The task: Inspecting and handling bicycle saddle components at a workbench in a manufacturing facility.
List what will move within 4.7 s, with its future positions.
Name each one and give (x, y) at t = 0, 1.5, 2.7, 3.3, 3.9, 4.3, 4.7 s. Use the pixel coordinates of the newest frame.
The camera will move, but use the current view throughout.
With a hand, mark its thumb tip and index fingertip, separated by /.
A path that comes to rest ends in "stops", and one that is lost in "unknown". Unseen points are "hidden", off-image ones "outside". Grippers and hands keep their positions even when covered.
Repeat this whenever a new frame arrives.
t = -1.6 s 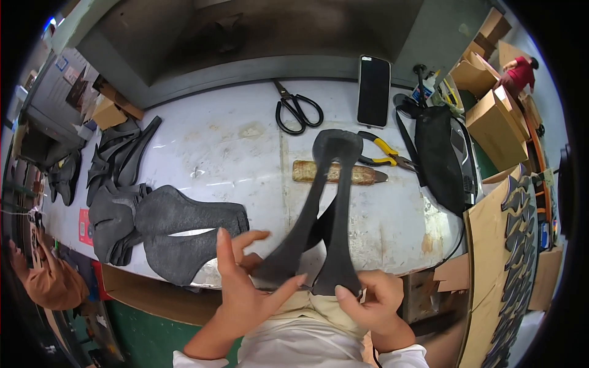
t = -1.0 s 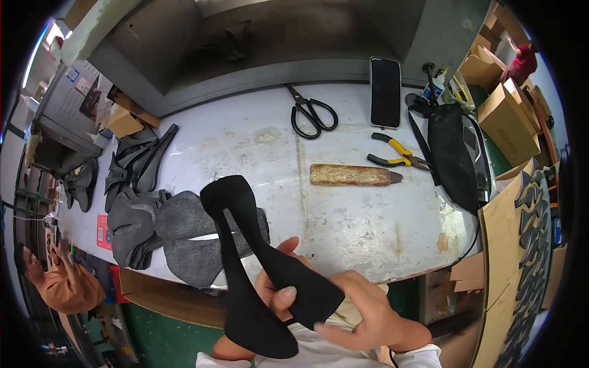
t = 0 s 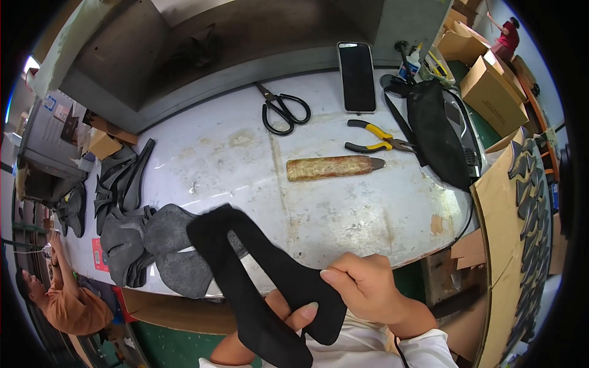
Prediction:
black covered bicycle saddle: (267, 285) (249, 300) (287, 327) (298, 328) (285, 304) (299, 272) (226, 259)
left hand: (316, 311)/(322, 291) (261, 255)/(280, 259) (305, 302)/(316, 260) (306, 297)/(311, 284) (272, 278)/(298, 275) (296, 342)/(318, 299) (281, 287)/(276, 261)
right hand: (327, 274)/(332, 280) (323, 293)/(319, 293) (319, 271)/(324, 275) (309, 269)/(312, 276) (327, 305)/(323, 318) (328, 304)/(332, 303) (333, 302)/(330, 284)

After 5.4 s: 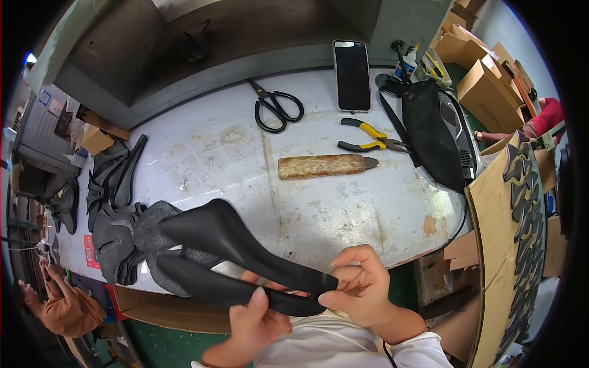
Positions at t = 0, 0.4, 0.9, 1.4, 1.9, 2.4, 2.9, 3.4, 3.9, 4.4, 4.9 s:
black covered bicycle saddle: (235, 262) (302, 315) (305, 311) (322, 317) (322, 310) (326, 296) (264, 14) stops
black covered bicycle saddle: (190, 48) (190, 48) (190, 48) (190, 48) (190, 48) (190, 48) (190, 48) (171, 79) (285, 293) (306, 317) (309, 320)
left hand: (258, 298)/(262, 265) (302, 287)/(300, 287) (303, 273)/(304, 275) (310, 274)/(316, 274) (314, 262)/(320, 266) (311, 262)/(312, 249) (231, 62)/(218, 47) (159, 92)/(136, 91) (303, 288)/(300, 271) (314, 313)/(312, 304) (304, 306)/(307, 292)
right hand: (326, 298)/(339, 260) (314, 274)/(318, 243) (314, 276)/(321, 245) (325, 275)/(330, 289) (333, 254)/(337, 274) (374, 243)/(357, 252) (385, 253)/(377, 250) (384, 248)/(375, 250) (312, 271)/(322, 256) (305, 282)/(314, 300) (306, 282)/(310, 295)

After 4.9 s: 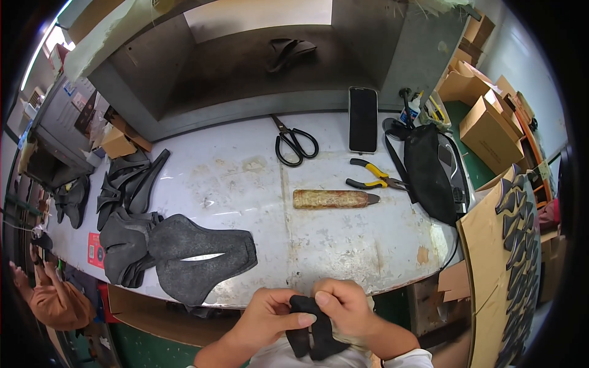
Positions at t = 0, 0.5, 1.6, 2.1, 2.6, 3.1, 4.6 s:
black covered bicycle saddle: (313, 329) (323, 328) (310, 323) (289, 314) (313, 321) (315, 309) (300, 302)
left hand: (309, 317)/(312, 306) (312, 307)/(314, 297) (294, 289)/(294, 279) (268, 278)/(268, 268) (302, 299)/(303, 288) (306, 296)/(303, 305) (295, 279)/(283, 269)
right hand: (312, 297)/(315, 309) (323, 303)/(326, 323) (312, 337)/(316, 338) (317, 347)/(330, 344) (313, 320)/(308, 314) (322, 316)/(320, 305) (320, 311)/(306, 287)

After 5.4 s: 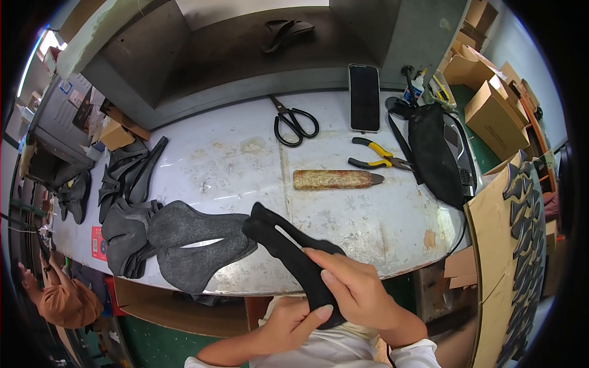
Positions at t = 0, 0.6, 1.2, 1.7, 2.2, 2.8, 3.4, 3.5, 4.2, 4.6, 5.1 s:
black covered bicycle saddle: (299, 262) (278, 279) (275, 315) (281, 317) (289, 306) (302, 296) (306, 276) (314, 277) (328, 288) (327, 288) (310, 309)
left hand: (332, 316)/(327, 314) (298, 305)/(295, 271) (301, 321)/(303, 304) (309, 305)/(306, 289) (302, 282)/(311, 279) (298, 278)/(305, 264) (296, 274)/(288, 277) (300, 276)/(293, 279) (318, 281)/(317, 293) (312, 285)/(312, 287) (310, 291)/(307, 303)
right hand: (324, 277)/(313, 251) (325, 288)/(331, 264) (319, 283)/(322, 307) (326, 279)/(328, 293) (327, 281)/(330, 298) (350, 274)/(338, 288) (343, 296)/(351, 266) (328, 303)/(337, 267) (327, 305)/(338, 274) (331, 299)/(334, 277) (330, 312)/(327, 266)

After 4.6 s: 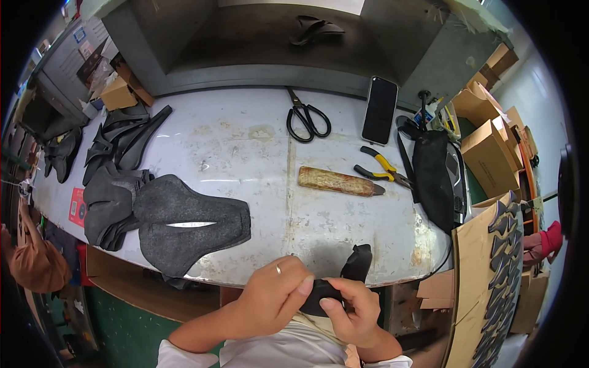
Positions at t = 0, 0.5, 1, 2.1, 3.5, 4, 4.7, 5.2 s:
black covered bicycle saddle: (333, 287) (312, 307) (320, 301) (332, 279) (300, 214) (169, 301) hidden hidden
left hand: (310, 283)/(307, 285) (308, 289)/(301, 301) (301, 285)/(294, 301) (319, 279)/(316, 288) (270, 271)/(299, 289) (277, 259)/(290, 281) (289, 247)/(282, 264) (282, 225)/(272, 237)
right hand: (322, 299)/(329, 278) (323, 312)/(323, 266) (328, 302)/(334, 257) (341, 276)/(363, 233) (304, 323)/(314, 281) (289, 349)/(284, 331) (470, 362)/(471, 361) outside

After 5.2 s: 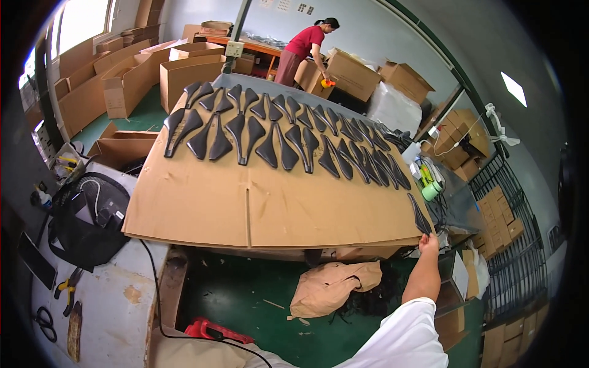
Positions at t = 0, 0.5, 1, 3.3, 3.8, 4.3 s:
black padded saddle base: (420, 215) (433, 202) (429, 232) (452, 210) hidden hidden
right hand: (429, 232)/(426, 234) (439, 174)/(444, 175) (448, 215)/(451, 224) (471, 194)/(461, 186) (102, 331)/(104, 342) outside/(80, 365)

